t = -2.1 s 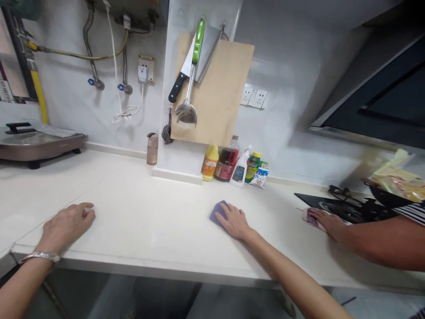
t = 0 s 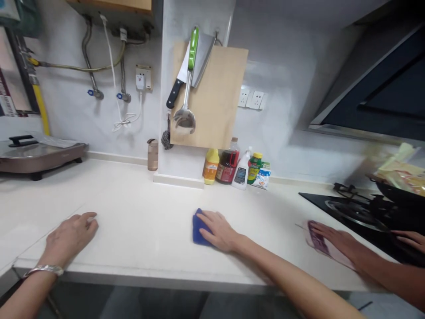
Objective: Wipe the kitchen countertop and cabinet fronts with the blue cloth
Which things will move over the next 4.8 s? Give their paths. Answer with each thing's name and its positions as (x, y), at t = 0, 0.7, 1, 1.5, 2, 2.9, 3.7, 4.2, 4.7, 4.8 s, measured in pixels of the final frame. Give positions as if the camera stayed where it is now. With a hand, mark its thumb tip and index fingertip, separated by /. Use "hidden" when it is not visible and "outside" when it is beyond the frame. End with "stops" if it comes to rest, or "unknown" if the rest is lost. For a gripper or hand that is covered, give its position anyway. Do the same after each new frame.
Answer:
blue cloth: (202, 229) (194, 198) (168, 192) (141, 194) (146, 207) (161, 204) (145, 176) (148, 177) (165, 199) (176, 203)
left hand: (94, 218)/(94, 216) (96, 218)/(97, 217) (96, 221)/(97, 218) (94, 222)/(97, 218) (99, 215)/(98, 213) (159, 215)/(158, 203) (149, 178)/(148, 175) (152, 180)/(151, 176) (168, 210)/(165, 198) (180, 215)/(176, 201)
right hand: (201, 228)/(197, 215) (191, 196)/(197, 192) (159, 192)/(170, 190) (135, 193)/(143, 189) (145, 256)/(138, 244) (149, 289)/(140, 257) unknown

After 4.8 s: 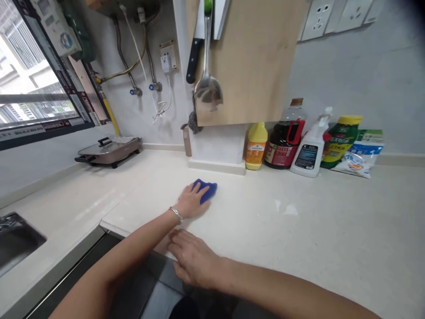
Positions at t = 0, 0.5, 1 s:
blue cloth: (205, 191) (261, 227) (145, 211)
left hand: (212, 202)/(209, 187) (264, 254)/(267, 226) (148, 225)/(154, 207)
right hand: (174, 267)/(169, 252) (183, 300)/(179, 298) (178, 296)/(175, 304)

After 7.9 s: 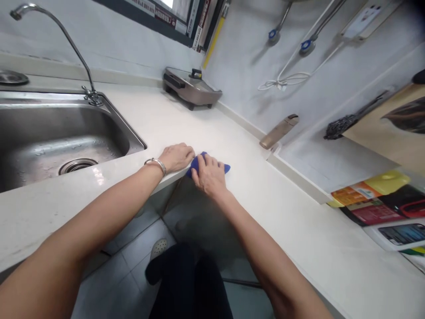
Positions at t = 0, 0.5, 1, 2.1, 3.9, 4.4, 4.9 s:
blue cloth: (206, 165) (259, 198) (358, 259) (255, 146) (371, 259) (362, 243) (364, 246)
right hand: (192, 168)/(196, 156) (260, 195)/(253, 184) (354, 247)/(347, 250) (253, 141)/(253, 144) (363, 250)/(356, 237) (359, 236)/(359, 229) (359, 241)/(353, 232)

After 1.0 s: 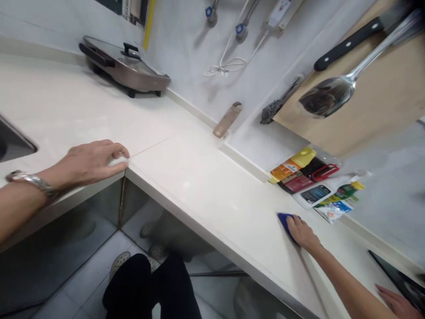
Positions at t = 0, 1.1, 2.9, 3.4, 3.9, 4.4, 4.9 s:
blue cloth: (289, 225) (207, 137) (296, 222) (291, 211) (292, 213) (295, 233) (285, 194)
right hand: (286, 216)/(282, 219) (204, 133)/(205, 135) (291, 217)/(286, 207) (288, 206)/(288, 200) (288, 211)/(284, 203) (290, 233)/(285, 220) (278, 188)/(280, 188)

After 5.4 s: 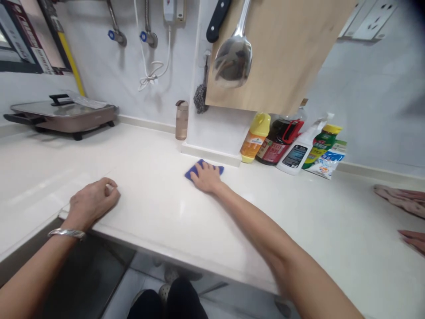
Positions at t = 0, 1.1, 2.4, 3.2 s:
blue cloth: (201, 170) (304, 296) (246, 208) (312, 203)
left hand: (117, 187)/(116, 188) (185, 211)/(181, 193) (182, 210)/(179, 193) (180, 210)/(177, 192)
right hand: (191, 172)/(196, 166) (293, 306)/(289, 278) (243, 214)/(242, 199) (311, 208)/(312, 200)

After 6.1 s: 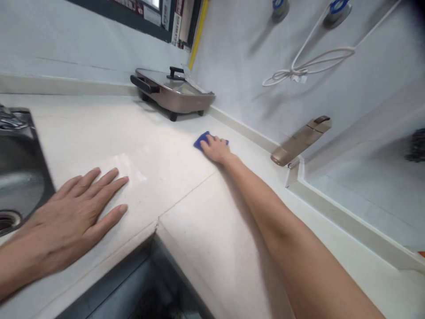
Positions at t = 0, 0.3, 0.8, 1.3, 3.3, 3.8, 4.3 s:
blue cloth: (207, 142) (158, 184) outside (383, 292) outside outside hidden
left hand: (119, 213)/(125, 182) (111, 198)/(115, 174) (108, 203)/(114, 177) unknown
right hand: (199, 143)/(203, 137) (149, 195)/(152, 170) outside (390, 299)/(378, 273) outside outside unknown

